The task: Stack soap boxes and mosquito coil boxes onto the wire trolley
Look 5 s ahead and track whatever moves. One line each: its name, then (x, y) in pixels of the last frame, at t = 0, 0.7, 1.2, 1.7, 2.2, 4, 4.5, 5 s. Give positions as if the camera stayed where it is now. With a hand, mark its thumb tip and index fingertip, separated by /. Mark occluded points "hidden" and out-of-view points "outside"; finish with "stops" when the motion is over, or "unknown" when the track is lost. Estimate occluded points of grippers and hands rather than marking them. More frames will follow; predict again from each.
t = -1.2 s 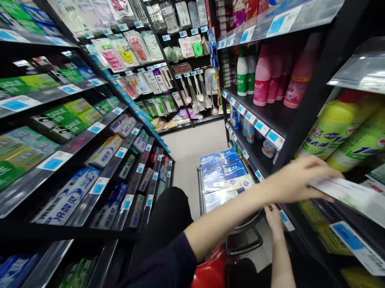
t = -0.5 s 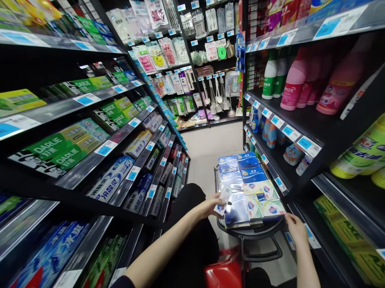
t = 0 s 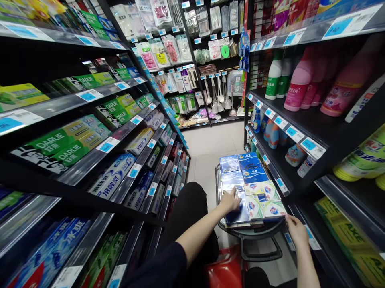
white and green soap box: hidden hidden hidden hidden hidden outside outside (277, 198)
left hand: (241, 201)/(231, 190) (245, 209)/(240, 184) (245, 214)/(236, 194) (252, 220)/(249, 213) (240, 208)/(239, 183) (280, 191)/(283, 174) outside (274, 177)/(288, 175)
right hand: (286, 215)/(285, 217) (283, 212)/(283, 213) (282, 212)/(284, 211) (283, 212)/(284, 211) (282, 212)/(283, 211) (285, 205)/(283, 204) unknown

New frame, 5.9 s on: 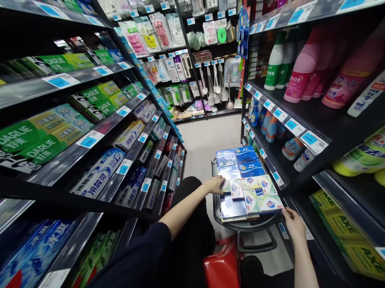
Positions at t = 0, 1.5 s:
left hand: (223, 196)/(223, 185) (229, 194)/(230, 178)
right hand: (283, 208)/(284, 209) (274, 196)/(280, 199)

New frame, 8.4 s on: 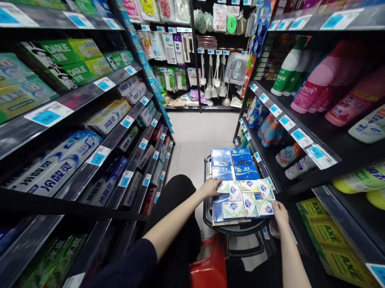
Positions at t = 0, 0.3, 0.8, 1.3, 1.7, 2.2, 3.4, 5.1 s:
left hand: (219, 197)/(223, 180) (236, 193)/(235, 178) (261, 193)/(254, 181) (260, 193)/(255, 180) (263, 187)/(260, 179) (264, 187)/(259, 181) (217, 186)/(214, 181) (215, 200)/(214, 184)
right hand: (272, 201)/(272, 203) (273, 196)/(271, 201) (269, 193)/(266, 195) (269, 193)/(266, 196) (271, 202)/(271, 206) (272, 203)/(271, 207) (271, 195)/(269, 196) (273, 203)/(272, 206)

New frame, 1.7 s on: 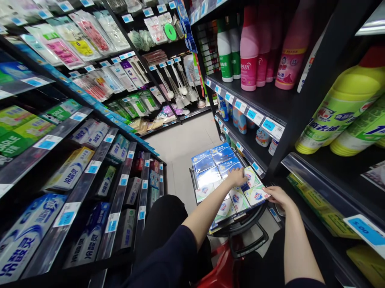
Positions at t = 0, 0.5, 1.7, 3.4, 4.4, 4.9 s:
left hand: (248, 177)/(244, 170) (248, 176)/(244, 172) (203, 194)/(201, 189) (203, 209)/(198, 194) (204, 204)/(200, 187) (204, 200)/(196, 183)
right hand: (261, 188)/(262, 192) (262, 189)/(262, 194) (260, 181)/(259, 182) (263, 188)/(265, 191) (263, 189)/(269, 182) outside

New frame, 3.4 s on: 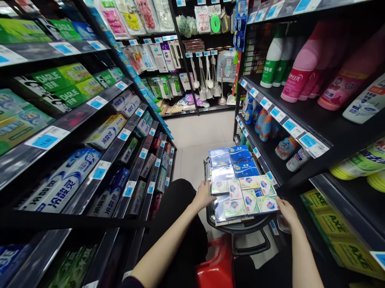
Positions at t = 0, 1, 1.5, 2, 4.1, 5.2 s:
white and pink soap box: hidden hidden outside (381, 248) (214, 212) (215, 210)
left hand: (215, 199)/(213, 184) (216, 195)/(215, 179) (217, 192)/(211, 174) (210, 196)/(209, 177) (215, 200)/(214, 206) (215, 200)/(213, 195)
right hand: (276, 197)/(275, 200) (279, 197)/(285, 193) outside outside (236, 222)/(235, 212) (235, 223)/(235, 212)

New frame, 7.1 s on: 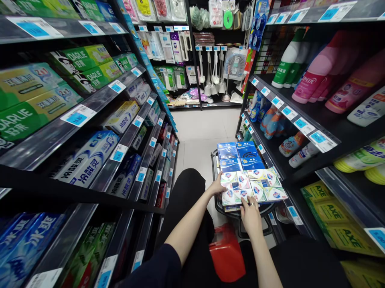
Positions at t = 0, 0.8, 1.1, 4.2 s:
white soap box: hidden outside outside (234, 159)
right hand: (243, 205)/(242, 198) (288, 206)/(287, 197) outside (311, 242)/(319, 240)

